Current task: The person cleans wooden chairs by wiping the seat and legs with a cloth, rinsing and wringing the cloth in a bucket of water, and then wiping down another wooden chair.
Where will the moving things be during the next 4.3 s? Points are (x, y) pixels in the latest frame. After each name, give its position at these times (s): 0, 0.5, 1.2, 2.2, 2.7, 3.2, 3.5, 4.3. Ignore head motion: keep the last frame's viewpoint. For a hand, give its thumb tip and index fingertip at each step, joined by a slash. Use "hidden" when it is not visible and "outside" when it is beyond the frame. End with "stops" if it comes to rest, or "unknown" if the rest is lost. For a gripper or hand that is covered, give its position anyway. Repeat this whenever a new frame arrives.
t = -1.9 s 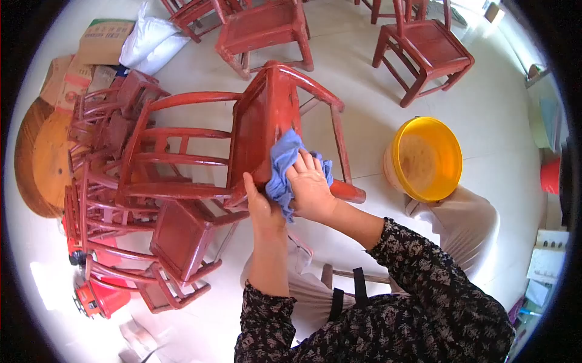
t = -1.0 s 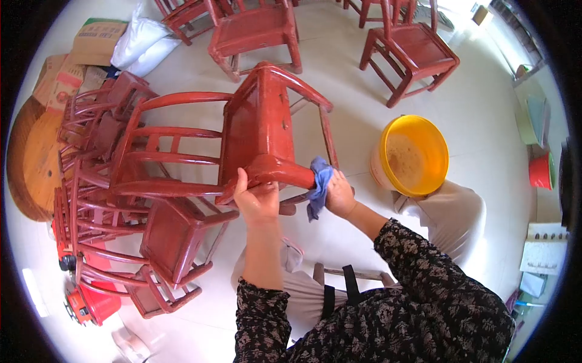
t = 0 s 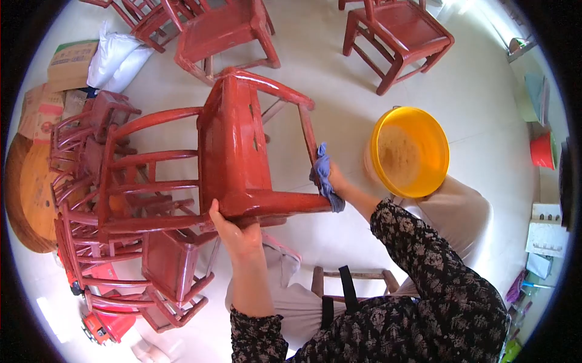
blue cloth: (323, 174) (336, 193) (331, 149) (301, 106) (258, 83) (275, 92) (296, 96) (314, 163)
left hand: (213, 200)/(221, 186) (210, 198)/(221, 184) (217, 209)/(225, 196) (221, 211)/(226, 199) (223, 212)/(229, 199) (224, 210)/(230, 196) (225, 210)/(232, 197) (221, 206)/(226, 189)
right hand: (316, 163)/(313, 168) (323, 201)/(323, 182) (346, 138)/(334, 137) (308, 101)/(311, 102) (259, 82)/(259, 86) (275, 102)/(273, 95) (294, 98)/(296, 91) (309, 154)/(320, 159)

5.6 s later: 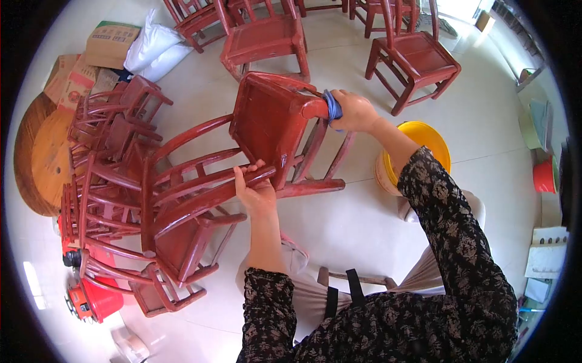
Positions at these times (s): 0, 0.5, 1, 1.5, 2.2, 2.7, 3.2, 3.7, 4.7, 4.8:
red wooden chair: (255, 132) (279, 138) (283, 142) (289, 147) (298, 156) (291, 159) (286, 156) (285, 158) (296, 151) (299, 149)
blue cloth: (332, 107) (350, 105) (343, 137) (353, 134) (356, 155) (367, 136) (338, 203) (350, 184) (361, 206) (369, 163)
left hand: (235, 166)/(245, 165) (250, 159)/(251, 163) (271, 159)/(271, 163) (274, 161)/(273, 166) (306, 182)/(299, 178) (312, 178)/(303, 176) (309, 170)/(299, 169) (319, 172)/(307, 171) (315, 167)/(306, 165) (317, 167)/(308, 166)
right hand: (334, 123)/(333, 97) (350, 120)/(353, 94) (349, 160)/(342, 138) (363, 152)/(348, 133) (362, 175)/(349, 156) (374, 161)/(356, 143) (351, 219)/(335, 198) (353, 209)/(342, 199) (364, 210)/(356, 200) (369, 167)/(363, 156)

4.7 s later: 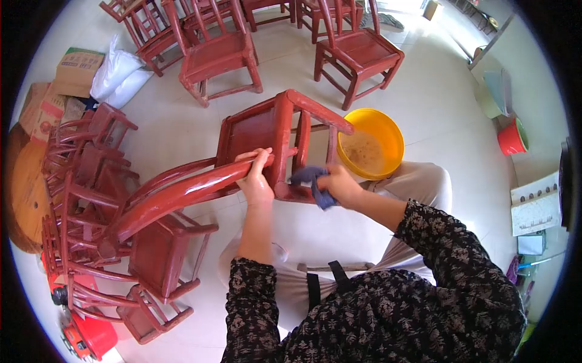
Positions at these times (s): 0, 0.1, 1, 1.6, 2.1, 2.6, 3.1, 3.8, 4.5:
blue cloth: (315, 184) (313, 143) (314, 193) (326, 160) (322, 139) (327, 118) (331, 121) (298, 174) (325, 116)
left hand: (263, 152)/(256, 153) (266, 152)/(258, 153) (255, 151)/(249, 151) (257, 156)/(251, 153) (248, 158)/(243, 158) (251, 160)/(245, 158) (254, 157)/(248, 155) (253, 158)/(246, 158) (251, 161)/(246, 162)
right hand: (317, 186)/(309, 180) (312, 145)/(307, 138) (323, 209)/(313, 189) (328, 178)/(323, 167) (336, 162)/(326, 143) (325, 140)/(317, 133) (325, 140)/(318, 133) (292, 163)/(299, 174) (325, 114)/(328, 111)

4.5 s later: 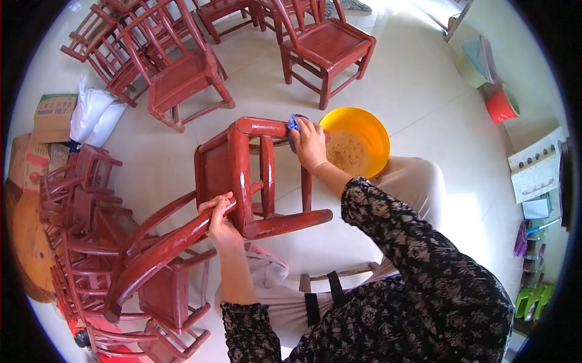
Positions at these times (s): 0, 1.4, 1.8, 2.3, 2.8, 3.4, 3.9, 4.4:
red wooden chair: (218, 174) (202, 186) (203, 189) (205, 194) (203, 194) (195, 186) (196, 174) (200, 202)
blue cloth: (296, 130) (289, 144) (305, 171) (304, 211) (296, 202) (285, 209) (284, 186) (291, 165)
left hand: (222, 201)/(217, 202) (200, 222)/(197, 224) (199, 220)/(196, 218) (194, 219)/(196, 219) (194, 218)/(195, 219) (199, 199)/(197, 200) (190, 200)/(192, 193) (147, 247)/(143, 236)
right hand: (294, 129)/(298, 123) (286, 142)/(285, 140) (301, 168)/(298, 169) (302, 213)/(308, 212) (295, 191)/(300, 193) (281, 195)/(293, 188) (279, 192)/(286, 172) (285, 161)/(295, 151)

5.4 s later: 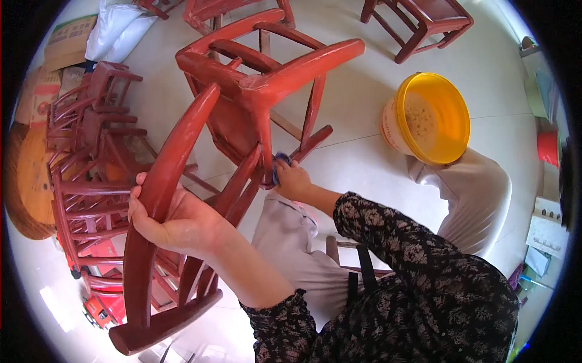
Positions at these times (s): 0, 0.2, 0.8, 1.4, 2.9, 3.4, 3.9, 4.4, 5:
red wooden chair: (235, 127) (229, 123) (232, 119) (236, 122) (238, 116) (222, 134) (240, 119) (245, 89) (249, 105)
blue cloth: (279, 166) (295, 151) (329, 162) (318, 188) (292, 173) (318, 130) (311, 150) (368, 108) (326, 40)
left hand: (131, 202)/(132, 192) (126, 198)/(128, 191) (124, 198)/(128, 191) (128, 205)/(132, 198) (135, 204)/(138, 195) (156, 178)/(158, 174) (164, 151)/(166, 147) (199, 115)/(195, 118) (243, 140)/(218, 132)
right hand: (275, 179)/(276, 160) (304, 162)/(293, 148) (340, 166)/(325, 156) (317, 188)/(311, 186) (292, 161)/(284, 164) (323, 109)/(312, 111) (318, 135)/(306, 139) (386, 90)/(371, 104) (322, 50)/(331, 40)

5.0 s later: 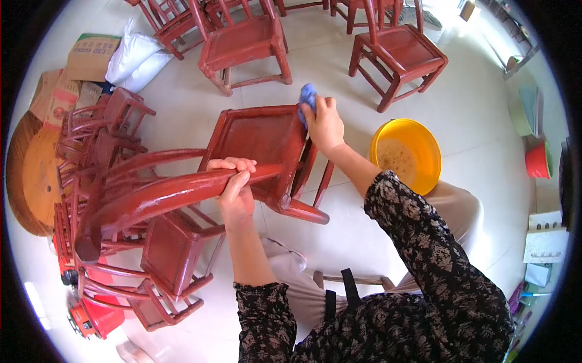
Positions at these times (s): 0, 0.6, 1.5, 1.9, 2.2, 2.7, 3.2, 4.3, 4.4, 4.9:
red wooden chair: (250, 150) (232, 182) (229, 208) (216, 211) (212, 208) (211, 209) (210, 216) (210, 211) (205, 202) (211, 207)
blue cloth: (307, 102) (298, 169) (296, 205) (260, 210) (243, 197) (251, 208) (223, 179) (232, 192) (237, 204) (237, 151)
left hand: (245, 173)/(229, 166) (246, 197)/(240, 200) (224, 238)/(220, 240) (211, 245)/(212, 246) (214, 244)/(214, 246) (218, 242)/(216, 243) (216, 242)/(214, 243) (221, 241)/(219, 244) stops
right hand: (304, 110)/(311, 102) (301, 173)/(306, 168) (295, 209)/(304, 202) (267, 216)/(267, 205) (249, 197)/(244, 191) (255, 210)/(250, 203) (235, 183)/(231, 174) (243, 204)/(234, 198) (253, 214)/(241, 209) (254, 160)/(237, 153)

